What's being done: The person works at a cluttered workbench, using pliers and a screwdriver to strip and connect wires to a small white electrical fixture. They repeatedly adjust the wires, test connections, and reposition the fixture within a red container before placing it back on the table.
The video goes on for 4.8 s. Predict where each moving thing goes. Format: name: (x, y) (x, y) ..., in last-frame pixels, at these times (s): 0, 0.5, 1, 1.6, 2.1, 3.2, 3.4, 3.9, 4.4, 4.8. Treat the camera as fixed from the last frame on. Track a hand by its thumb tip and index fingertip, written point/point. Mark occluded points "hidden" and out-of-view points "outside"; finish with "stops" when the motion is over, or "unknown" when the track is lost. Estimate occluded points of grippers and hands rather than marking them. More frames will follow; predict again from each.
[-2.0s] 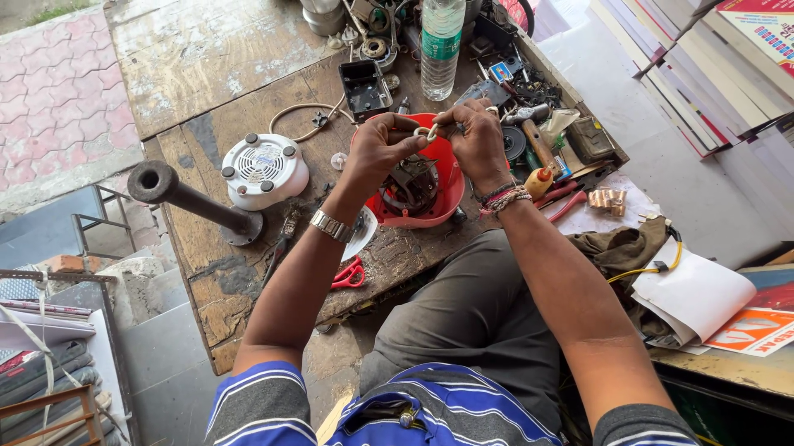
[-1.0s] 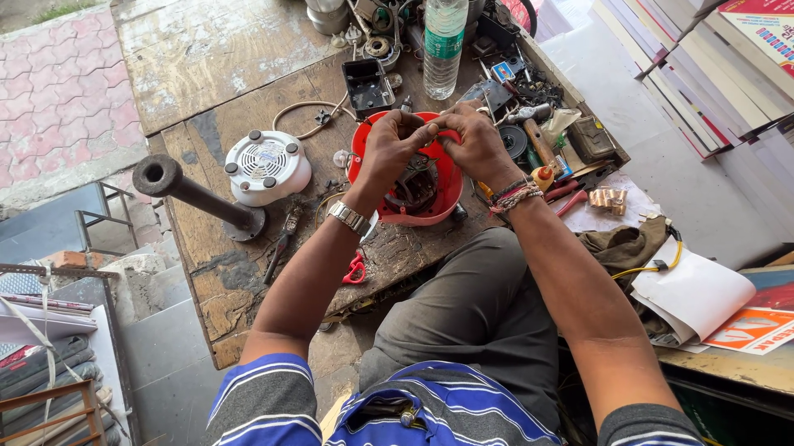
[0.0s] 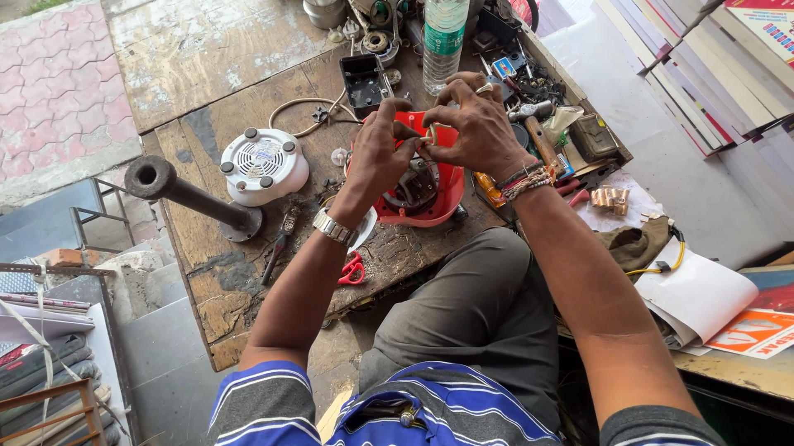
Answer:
left hand: (418, 140)/(410, 104) (423, 137)/(410, 130) (423, 150)/(408, 159) (445, 154)/(434, 141) (436, 140)/(438, 116) (420, 132)/(419, 99) (410, 136)/(410, 119) (405, 137)/(402, 127) (339, 131)/(338, 114) (364, 146)/(362, 136)
right hand: (424, 148)/(425, 121) (422, 145)/(414, 118) (419, 160)/(429, 140) (447, 134)/(445, 125) (441, 130)/(446, 124) (425, 143)/(420, 126) (426, 150)/(426, 140) (426, 146)/(435, 136) (467, 132)/(462, 119) (482, 124)/(468, 118)

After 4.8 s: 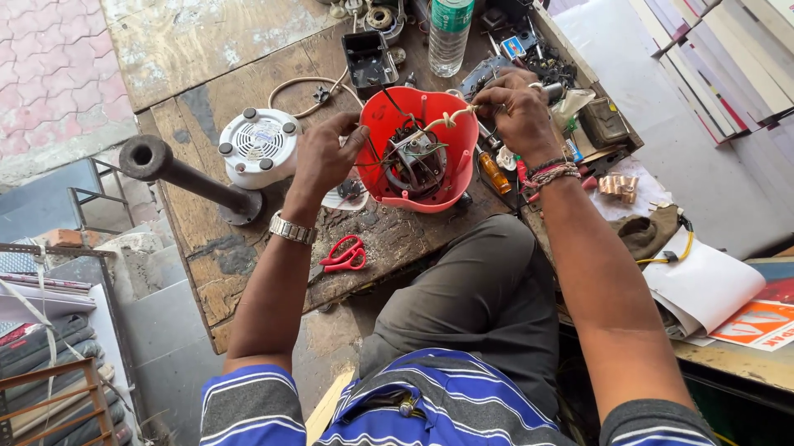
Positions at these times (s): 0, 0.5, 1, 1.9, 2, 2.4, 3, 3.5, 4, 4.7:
white teardrop-shaped switch panel: (346, 196) (344, 193) (362, 218) (343, 189) (335, 191) (316, 186) (336, 200) (340, 200) (406, 229) (406, 229)
thin yellow wire: hidden (364, 176) (364, 176) (364, 176) (364, 176) (364, 176) (364, 176) (363, 184) (404, 136) (422, 145)
left hand: (367, 129)/(364, 118) (333, 163)/(347, 176) (342, 200)/(357, 192) (376, 216)/(346, 159) (371, 218)/(338, 160) (349, 197)/(323, 150) (336, 187)/(338, 165) (350, 190)/(346, 162) (436, 259)/(391, 213) (421, 219)/(396, 184)
right hand: (488, 107)/(474, 100) (504, 109)/(488, 104) (487, 116)/(484, 107) (482, 91)/(476, 97) (482, 112)/(488, 87) (408, 244)/(409, 237) (363, 293)/(361, 266) (374, 276)/(363, 255) (461, 164)/(431, 149) (426, 189)/(424, 171)

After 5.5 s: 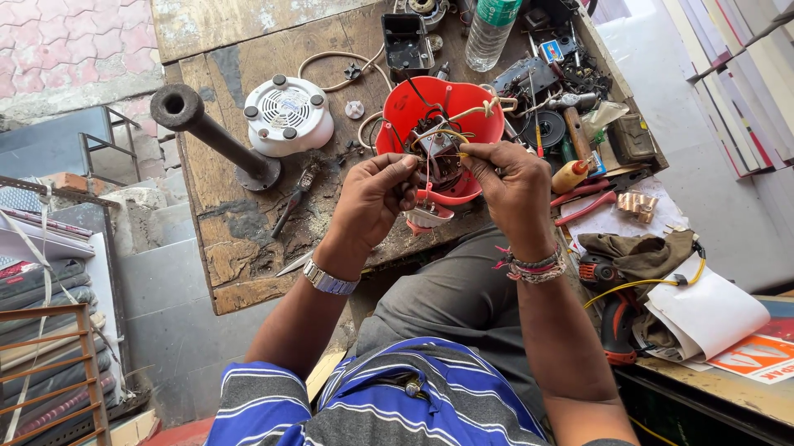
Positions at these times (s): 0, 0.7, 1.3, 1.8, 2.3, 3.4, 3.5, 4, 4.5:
red-handled pliers: (577, 202) (577, 202) (577, 202) (577, 202) (584, 194) (474, 216) (464, 216) (458, 203) (458, 207)
thin yellow wire: (454, 134) (462, 126) (463, 126) (443, 121) (449, 120) (457, 111) (457, 111) (456, 109) (465, 122)
left hand: (406, 159)/(413, 164) (417, 157)/(423, 159) (426, 162)/(432, 157) (394, 157)/(400, 156) (402, 157)/(408, 157) (421, 141)/(430, 140) (419, 141)/(430, 138) (421, 142)/(430, 140) (422, 147)/(430, 146)
right hand: (465, 157)/(466, 141) (456, 162)/(456, 140) (449, 163)/(450, 152) (490, 186)/(496, 171) (538, 193)/(604, 184) (470, 265)/(470, 249) (460, 259)/(461, 246) (454, 238)/(462, 230) (450, 245)/(451, 235)

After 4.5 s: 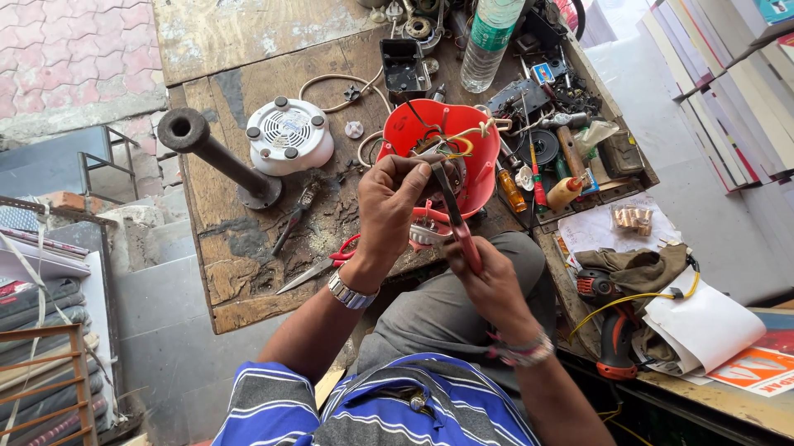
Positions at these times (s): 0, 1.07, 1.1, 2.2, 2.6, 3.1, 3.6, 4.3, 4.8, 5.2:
white teardrop-shaped switch panel: (428, 232) (428, 232) (428, 232) (384, 172) (397, 161) (396, 162) (397, 170) (395, 172) (405, 176) (400, 154)
red-handled pliers: (457, 223) (476, 352) stops
thin yellow wire: (463, 141) hidden hidden hidden hidden (437, 140) (434, 131) (424, 134) (433, 128) (440, 123)
left hand: (421, 165)/(429, 164) (396, 194)/(385, 178) (393, 195)/(377, 176) (358, 145)/(377, 145) (363, 126)/(395, 134) (359, 132)/(399, 141) (363, 132)/(402, 140) (367, 124)/(400, 147) (389, 119)/(412, 140) (367, 119)/(397, 126)
right hand: (449, 261)/(450, 251) (421, 197)/(418, 184) (421, 197)/(420, 186) (434, 165)/(433, 155) (422, 169)/(421, 159) (424, 166)/(422, 157) (419, 170)/(418, 157) (414, 179)/(410, 165) (421, 173)/(414, 161) (431, 182)/(435, 172)

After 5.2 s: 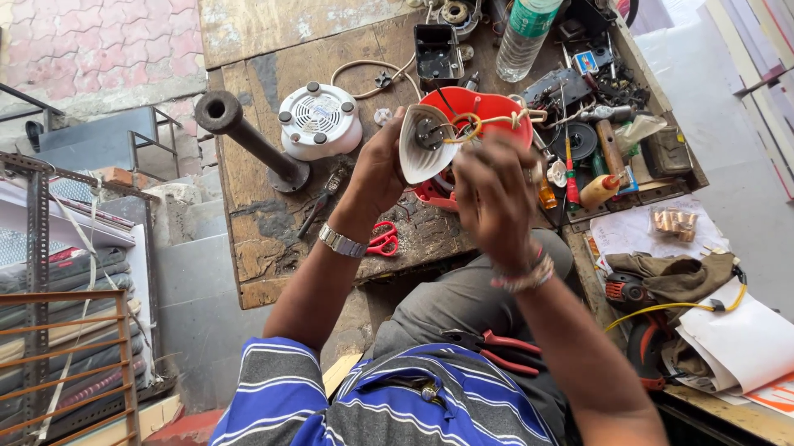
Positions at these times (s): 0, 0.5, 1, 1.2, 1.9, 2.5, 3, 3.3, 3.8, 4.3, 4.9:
thin red wire: hidden (440, 183) (440, 183) (440, 183) (470, 166) (468, 167) (461, 191) stops
left hand: (397, 107)/(426, 114) (386, 102)/(426, 119) (392, 99)/(430, 118) (390, 98)/(430, 117) (393, 104)/(424, 118) (395, 109)/(423, 120) (405, 109)/(437, 121) (409, 113)/(437, 121) (417, 114)/(437, 126) (403, 110)/(436, 125) (407, 108)/(444, 118)
right hand: (457, 173)/(462, 163) (403, 249)/(400, 225) (438, 250)/(425, 239) (484, 221)/(479, 207) (530, 128)/(522, 116) (518, 130)/(515, 112) (468, 155)/(466, 139) (461, 158)/(461, 141) (457, 143)/(459, 131) (471, 148)/(472, 138) (466, 151)/(458, 135)

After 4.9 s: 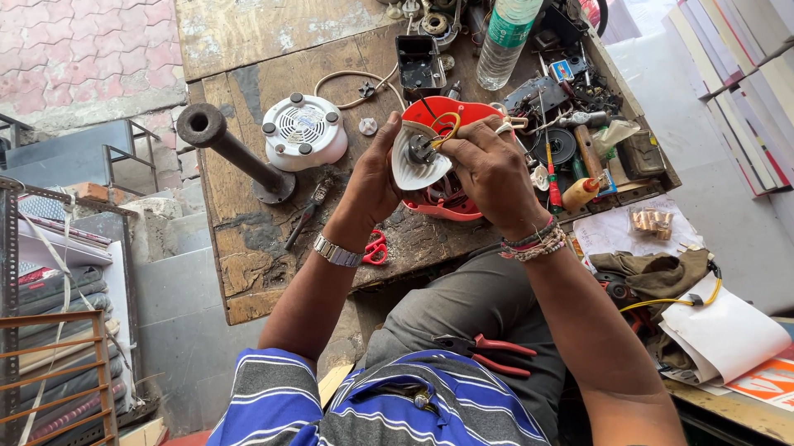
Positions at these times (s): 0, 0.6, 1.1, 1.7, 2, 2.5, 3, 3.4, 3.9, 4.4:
white teardrop-shaped switch panel: (419, 156) (419, 164) (397, 155) (384, 184) (384, 184) (384, 184) hidden hidden hidden hidden
red-handled pliers: (484, 351) (484, 351) (484, 351) (484, 351) (484, 351) (484, 359) (539, 323) (473, 251) (479, 242) (481, 237)
thin red wire: (450, 198) (449, 198) (437, 171) hidden hidden hidden hidden hidden hidden hidden
left hand: (392, 117)/(428, 127) (406, 120)/(434, 142) (375, 121)/(399, 131) (450, 210)/(446, 188) (437, 194)/(444, 187) (409, 170)/(416, 161) (434, 166)/(445, 156) (447, 170)/(457, 164) (446, 172)/(456, 167) (444, 165)/(454, 160)
right hand: (451, 159)/(443, 143) (442, 171)/(452, 154) (470, 156)/(479, 149) (457, 200)/(485, 190) (463, 210)/(481, 203) (501, 383)/(493, 341) (534, 354)/(520, 334) (517, 285)/(465, 296) (524, 268)/(478, 289) (526, 265)/(480, 283)

